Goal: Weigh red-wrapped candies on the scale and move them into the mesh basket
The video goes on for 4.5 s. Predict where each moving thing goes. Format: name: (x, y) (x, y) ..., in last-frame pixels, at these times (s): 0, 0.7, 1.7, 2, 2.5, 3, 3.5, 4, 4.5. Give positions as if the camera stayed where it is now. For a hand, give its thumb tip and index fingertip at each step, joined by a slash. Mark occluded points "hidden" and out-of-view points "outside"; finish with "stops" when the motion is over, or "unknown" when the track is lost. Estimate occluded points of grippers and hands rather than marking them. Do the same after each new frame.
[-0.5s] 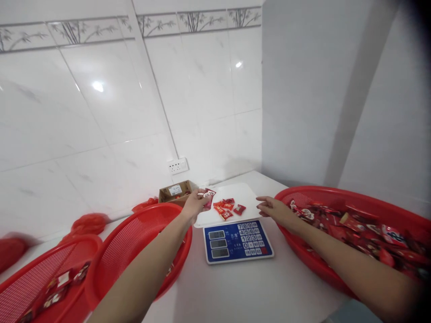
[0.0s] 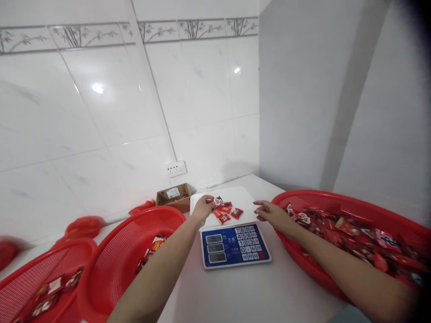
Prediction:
left hand: (215, 199)/(215, 197) (183, 205)/(186, 203) (203, 216)/(204, 213) (222, 218)/(219, 209) (241, 209)/(235, 207) (224, 211)/(219, 205) (219, 217)/(213, 203) (128, 230)/(121, 220) (173, 216)/(173, 207)
right hand: (256, 211)/(253, 204) (256, 211)/(251, 206) (254, 212)/(251, 208) (254, 212)/(251, 209) (254, 213)/(250, 211) stops

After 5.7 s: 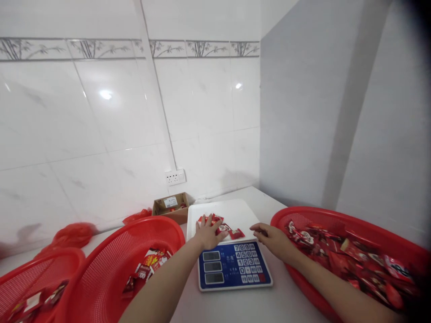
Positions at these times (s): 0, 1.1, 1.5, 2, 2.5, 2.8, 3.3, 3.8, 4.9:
red and white candy packet: (209, 226) (209, 226) (209, 226) (209, 226) (220, 221) (225, 217) (216, 211) (219, 222) (219, 222)
small red square candy packet: (236, 234) (236, 234) (236, 234) (236, 234) (243, 233) (230, 229) (225, 229) stops
left hand: (228, 233)/(222, 220) (214, 217)/(213, 213) (212, 218)/(209, 217) (223, 226)/(218, 218) (243, 225)/(230, 215) (229, 223)/(226, 208) (217, 210)/(220, 209) (214, 210)/(218, 208) (210, 224)/(208, 225)

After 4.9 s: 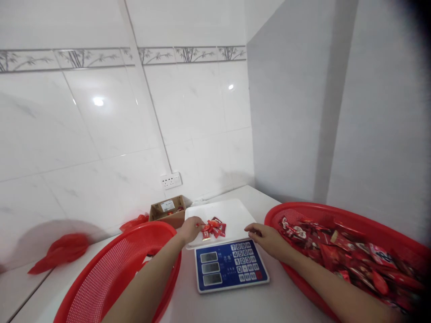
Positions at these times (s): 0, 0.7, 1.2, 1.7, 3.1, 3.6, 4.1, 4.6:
small red wrapped candy: (206, 234) (217, 236) (228, 237) (239, 234) (237, 236) (238, 235) (226, 233) (226, 227)
left hand: (206, 225)/(205, 226) (207, 237)/(206, 230) (227, 244)/(226, 233) (236, 229)/(233, 221) (240, 227)/(238, 234) (237, 223)/(235, 229) (219, 223)/(213, 213) (232, 230)/(224, 218)
right hand: (250, 232)/(244, 231) (249, 233)/(244, 232) (243, 230)/(237, 228) (242, 241)/(246, 244) (241, 239)/(243, 238) (241, 232)/(246, 238) (241, 233)/(239, 229) (240, 234)/(237, 230)

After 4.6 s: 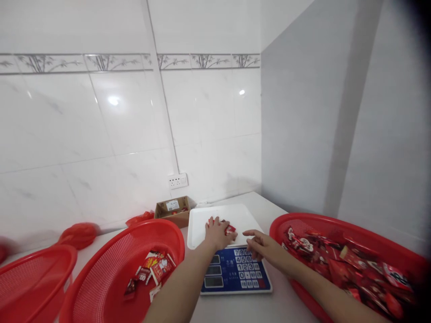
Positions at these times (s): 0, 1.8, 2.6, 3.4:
small red wrapped candy: (231, 231) (216, 239) (216, 239) hidden
red mesh basket: hidden (103, 280) (133, 284) (133, 284)
left hand: (237, 234)/(228, 222) outside (122, 230)/(123, 220) (228, 223)/(224, 220)

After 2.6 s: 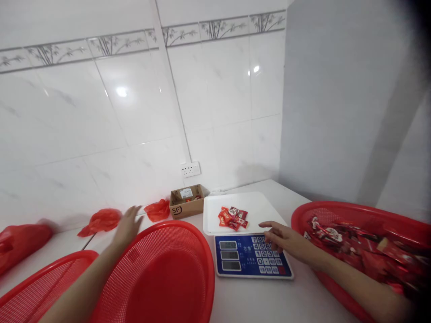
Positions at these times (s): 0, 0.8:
left hand: (141, 216)/(141, 207) (245, 210)/(240, 208)
right hand: (263, 232)/(258, 227) (267, 223)/(260, 223)

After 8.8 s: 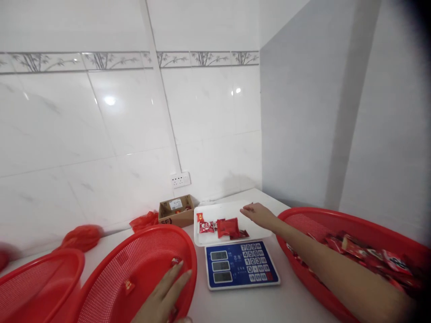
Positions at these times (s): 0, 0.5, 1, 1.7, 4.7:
left hand: (185, 310)/(189, 268) (214, 220)/(205, 210) (244, 232)/(232, 216) (215, 213)/(212, 203) (98, 255)/(100, 251)
right hand: (240, 211)/(243, 218) (259, 223)/(256, 219) (260, 222)/(256, 220) (260, 226)/(256, 224) (259, 227)/(255, 227)

